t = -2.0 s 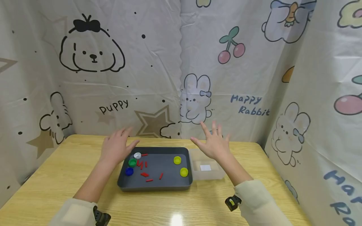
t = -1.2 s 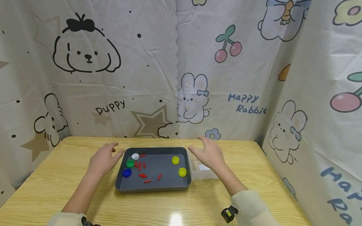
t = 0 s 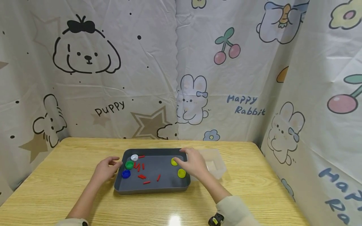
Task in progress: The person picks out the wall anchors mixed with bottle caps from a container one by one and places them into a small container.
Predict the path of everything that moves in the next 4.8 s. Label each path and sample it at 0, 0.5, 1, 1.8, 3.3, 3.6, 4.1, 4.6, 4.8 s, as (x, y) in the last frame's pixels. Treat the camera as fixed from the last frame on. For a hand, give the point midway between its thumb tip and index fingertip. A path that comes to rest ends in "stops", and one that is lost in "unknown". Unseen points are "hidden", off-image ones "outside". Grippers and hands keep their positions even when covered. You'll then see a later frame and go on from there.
red wall anchor: (158, 177) (158, 177) (158, 177) (158, 177) (159, 172) (160, 168) (164, 162) (168, 159) (169, 158)
right hand: (177, 153) (169, 159) (162, 168) (158, 176) (159, 172) (160, 168) (163, 163) (167, 159) (169, 158)

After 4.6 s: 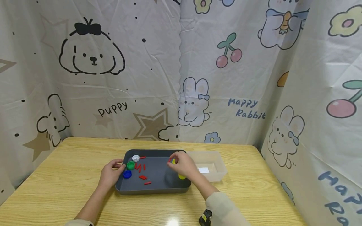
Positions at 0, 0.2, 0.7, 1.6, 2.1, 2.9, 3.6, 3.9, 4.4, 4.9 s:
red wall anchor: (169, 160) (171, 159) (180, 156) (190, 154) (195, 155) (196, 155) (196, 167) stops
right hand: (169, 160) (171, 159) (179, 155) (189, 154) (193, 154) (194, 155) (194, 156) (194, 155) (190, 153) (181, 155)

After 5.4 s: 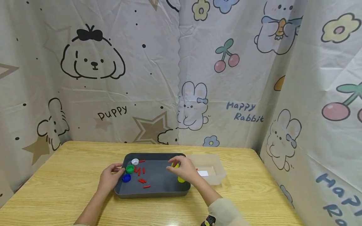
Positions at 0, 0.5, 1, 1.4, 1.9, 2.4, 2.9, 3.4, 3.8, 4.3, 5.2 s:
red wall anchor: (147, 187) (147, 187) (147, 187) (147, 187) (146, 187) (147, 186) (151, 184) (155, 180) (158, 178) (165, 173) (175, 168)
right hand: (167, 164) (158, 173) (153, 181) (150, 183) (147, 184) (148, 183) (151, 181) (155, 180) (159, 177) (165, 172) (176, 167)

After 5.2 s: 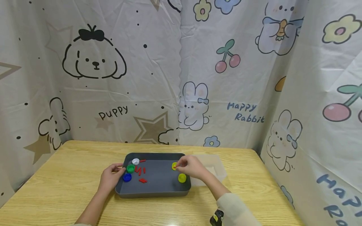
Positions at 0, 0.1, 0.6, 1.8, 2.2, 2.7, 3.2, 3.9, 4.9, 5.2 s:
red wall anchor: (176, 168) (178, 167) (186, 166) (200, 165) (202, 164) (203, 163) (199, 171) stops
right hand: (176, 167) (178, 167) (185, 165) (200, 165) (201, 165) (202, 163) (202, 162) (199, 160) (186, 159) (179, 159)

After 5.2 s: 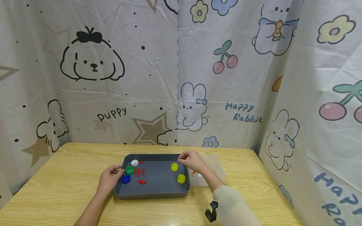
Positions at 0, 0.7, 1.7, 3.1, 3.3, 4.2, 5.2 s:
red wall anchor: (143, 181) (143, 181) (143, 181) (145, 181) (147, 181) (154, 175) (163, 169)
right hand: (178, 159) (160, 167) (147, 178) (148, 180) (150, 179) (157, 174) (166, 168)

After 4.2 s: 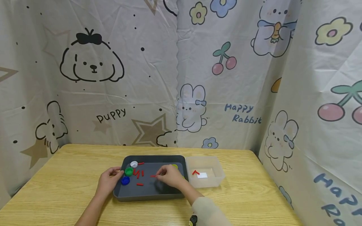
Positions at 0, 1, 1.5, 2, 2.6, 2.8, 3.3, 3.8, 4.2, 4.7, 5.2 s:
red wall anchor: (154, 176) (163, 170) (169, 164) (178, 161) (188, 160) (193, 161) (201, 163) (201, 163) (200, 163) (199, 172) (199, 172)
right hand: (157, 175) (166, 169) (172, 163) (180, 160) (190, 160) (194, 161) (202, 163) (202, 163) (201, 163) (201, 162) (198, 160)

